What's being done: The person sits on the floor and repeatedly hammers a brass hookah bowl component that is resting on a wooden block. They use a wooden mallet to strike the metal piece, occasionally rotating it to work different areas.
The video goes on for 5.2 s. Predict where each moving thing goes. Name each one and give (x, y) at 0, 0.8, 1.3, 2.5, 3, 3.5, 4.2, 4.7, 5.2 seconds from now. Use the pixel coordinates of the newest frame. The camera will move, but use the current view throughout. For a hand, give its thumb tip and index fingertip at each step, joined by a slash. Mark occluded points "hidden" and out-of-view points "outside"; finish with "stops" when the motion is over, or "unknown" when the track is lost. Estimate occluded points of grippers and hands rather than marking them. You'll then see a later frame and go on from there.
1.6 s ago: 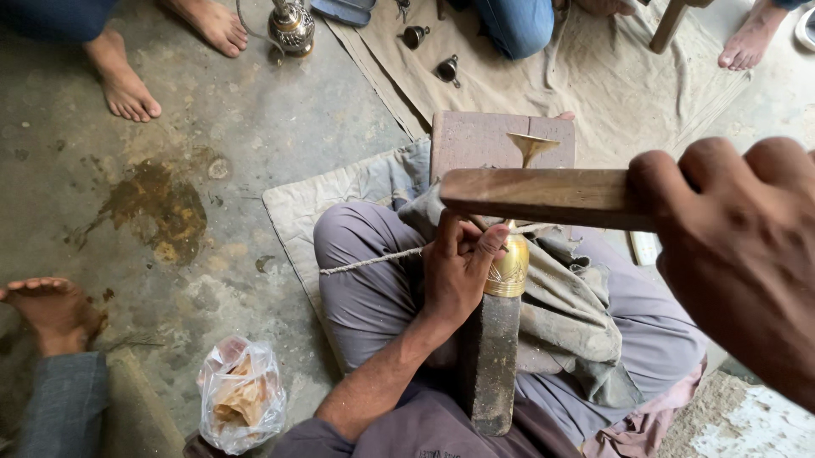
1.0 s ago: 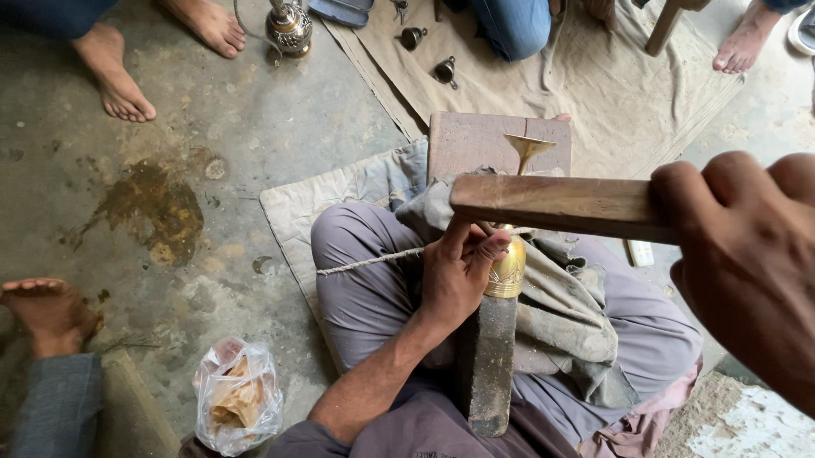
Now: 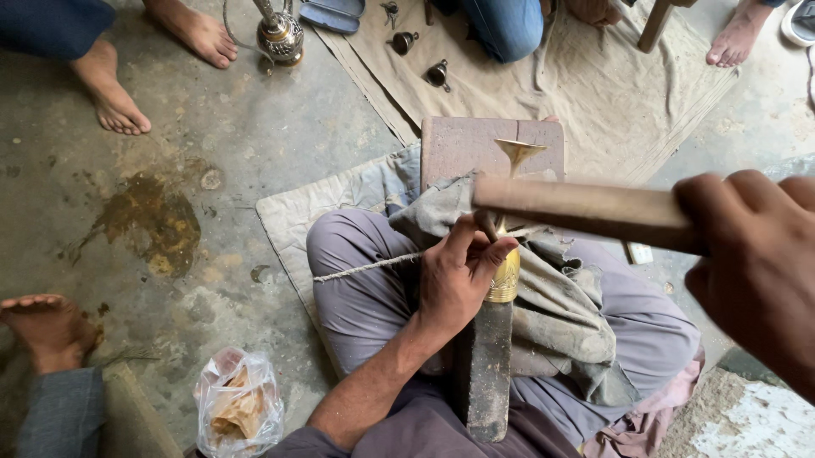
wooden mallet stick: (624, 214) (672, 231) hidden hidden hidden hidden hidden (675, 231) (625, 209)
small metal chisel: (489, 228) (504, 234) (514, 224) (511, 210) (511, 214) (507, 211) (506, 212) (507, 217) (512, 226)
engraved brass goblet: (506, 248) (508, 247) (521, 244) (522, 240) (524, 242) (523, 241) (522, 241) (521, 237) (521, 246)
left hand: (513, 245)/(494, 232) (525, 249)/(506, 227) (537, 234)/(516, 222) (534, 225)/(509, 225) (534, 225)/(510, 220) (530, 225)/(508, 219) (531, 226)/(508, 225) (533, 233)/(511, 225) (533, 240)/(510, 224)
right hand: (702, 228)/(687, 187) (711, 280)/(721, 243) (643, 279)/(662, 257) unknown

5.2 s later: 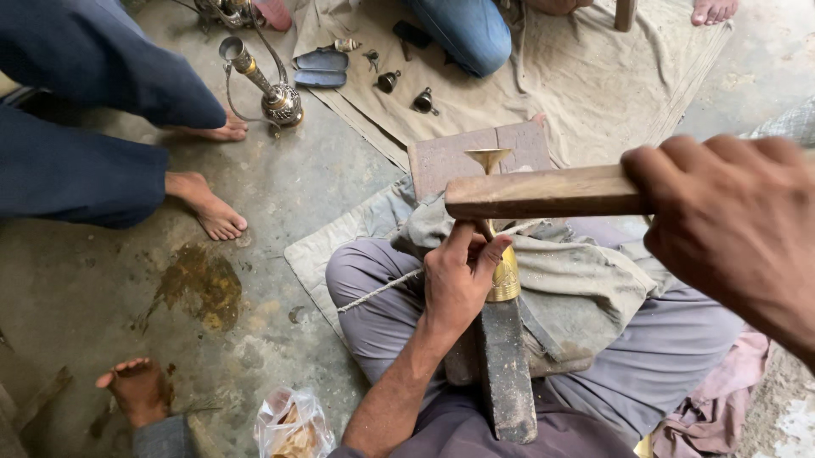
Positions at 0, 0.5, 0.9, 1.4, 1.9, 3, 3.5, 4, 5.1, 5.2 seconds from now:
wooden mallet stick: (592, 191) (609, 186) (628, 186) (639, 217) (654, 214) (655, 230) (696, 206) (667, 240) (689, 212) (651, 251)
small metal chisel: (486, 230) (488, 229) (495, 230) (508, 236) (514, 233) (523, 242) (525, 244) (533, 244) (546, 236) (545, 237)
left hand: (507, 240)/(487, 229) (509, 240)/(490, 229) (515, 242)/(493, 228) (524, 247)/(508, 233) (529, 248)/(514, 228) (533, 256)/(520, 240) (536, 257)/(521, 241) (540, 259)/(525, 240) (550, 259)/(535, 238) (550, 260)/(534, 237)
right hand: (650, 187)/(648, 166) (670, 202)/(669, 164) (683, 218)/(673, 183) (690, 236)/(693, 203) (679, 247)/(695, 211) (687, 248)/(690, 226) (686, 252)/(689, 230) (679, 267)/(683, 242) (667, 274)/(669, 233) (661, 272)/(666, 238)

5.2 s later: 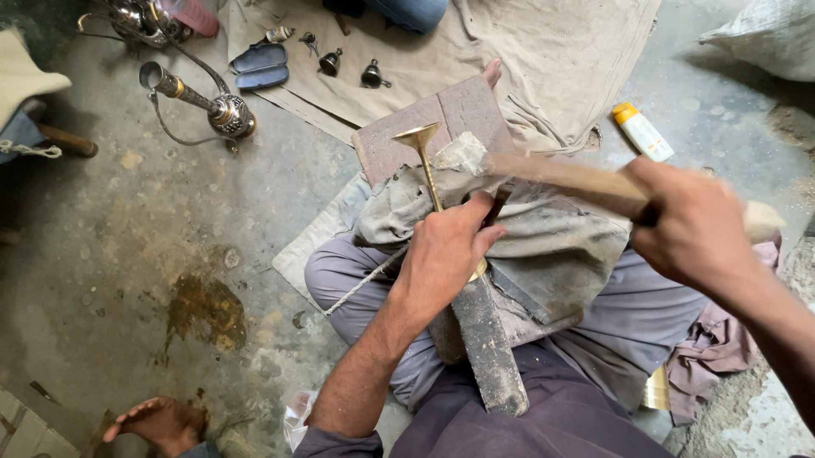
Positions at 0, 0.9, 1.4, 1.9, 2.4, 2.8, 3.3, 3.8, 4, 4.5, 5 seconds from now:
wooden mallet stick: (618, 195) (620, 200) (699, 218) (692, 279) (707, 218) (668, 223) (675, 238) (743, 217) (746, 221) (776, 191) (694, 210)
small metal chisel: (495, 207) (500, 214) (384, 234) (413, 218) (482, 198) (511, 217) (502, 219) (493, 226) (487, 223) (488, 229) (478, 232)
engraved brass goblet: (448, 225) (444, 227) (442, 236) (430, 250) (446, 249) stops
left hand: (505, 230)/(484, 210) (506, 236)/(486, 218) (406, 242)/(403, 237) (437, 225)/(426, 195) (486, 227)/(485, 178) (484, 237)/(516, 202) (485, 239)/(507, 204) (471, 240)/(500, 212) (475, 243)/(497, 208) (462, 241)/(489, 214) (460, 244)/(484, 215)
right hand: (631, 216)/(632, 178) (640, 218)/(632, 189) (650, 279)/(669, 260) (647, 314)/(672, 304) (668, 292)/(693, 257) (639, 287)/(669, 250) (672, 286)/(689, 242) (703, 283)/(682, 254) (703, 278)/(685, 256) (741, 280)/(736, 264) (729, 265)/(721, 246)

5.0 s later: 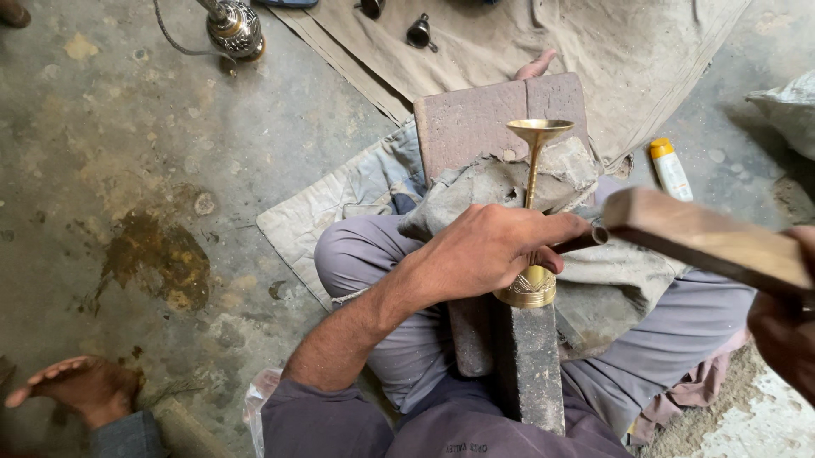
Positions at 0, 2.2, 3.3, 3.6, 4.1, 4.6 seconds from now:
wooden mallet stick: (726, 248) (689, 196) (502, 222) (515, 223) stops
small metal chisel: (576, 242) (519, 231) (442, 280) (449, 275) (406, 253) (408, 249)
engraved brass goblet: (527, 248) (528, 243) (498, 215) (488, 220) stops
left hand: (547, 249)/(590, 225) (517, 250)/(525, 217) (459, 285)/(448, 272) (467, 280)/(454, 266) (425, 252)/(413, 244) (431, 248)/(416, 243)
right hand: (746, 305)/(742, 287) (756, 279)/(735, 246) (490, 276)/(530, 242) (492, 282)/(522, 236) stops

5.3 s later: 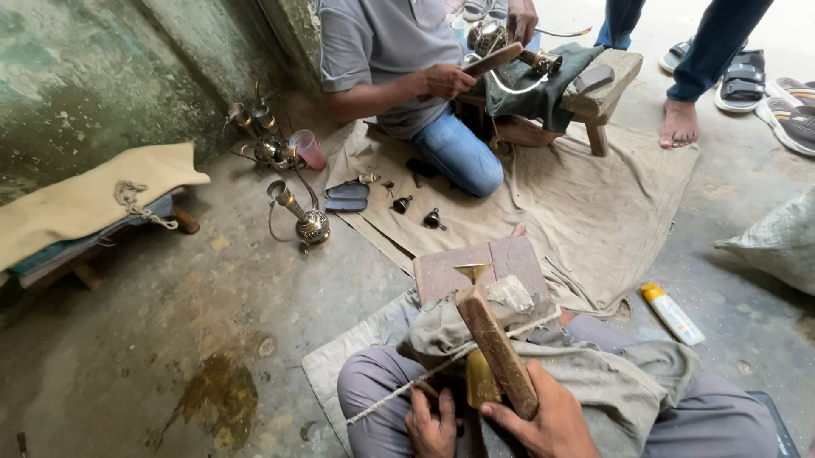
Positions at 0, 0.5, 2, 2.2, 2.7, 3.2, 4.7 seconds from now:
small metal chisel: (427, 388) (424, 407) (444, 373) stops
right hand: (486, 403)/(509, 364) (488, 397)/(513, 362) (487, 403)/(509, 371) (487, 404)/(511, 372) (487, 405)/(512, 374) (488, 406)/(513, 377) (490, 407)/(516, 381)

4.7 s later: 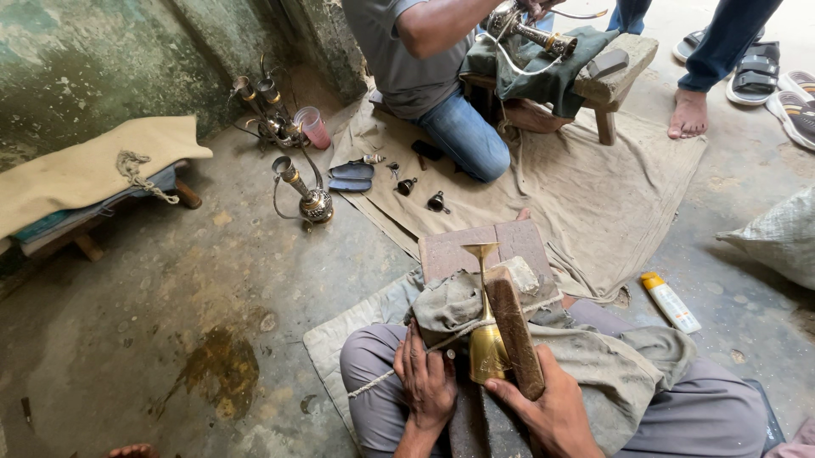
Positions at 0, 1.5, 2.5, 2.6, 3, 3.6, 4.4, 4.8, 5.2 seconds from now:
wooden mallet stick: (517, 340) (646, 386) (695, 364) (707, 355) (686, 393) (716, 377) (747, 336) (689, 315) (640, 319)
small metal chisel: (450, 355) (412, 383) (519, 345) (527, 343) (543, 365) (541, 360) (525, 351) stops
engraved brass goblet: (486, 331) (486, 334) (495, 345) (498, 346) (502, 346) (509, 344) (512, 340) (520, 344) (522, 343)
left hand: (449, 356)/(437, 357) (423, 370)/(418, 362) (512, 364)/(520, 326) (505, 359)/(533, 331) (520, 365)/(549, 357) (517, 370)/(547, 351) (518, 365)/(529, 336) (521, 370)/(526, 338) (521, 367)/(519, 330)
right hand: (493, 384)/(519, 362) (594, 408)/(605, 408) (676, 424)/(696, 385) (669, 417)/(685, 381) (688, 423)/(699, 407) (725, 407)/(711, 377) (715, 378)/(713, 348) (705, 366)/(702, 340) (670, 342)/(662, 321)

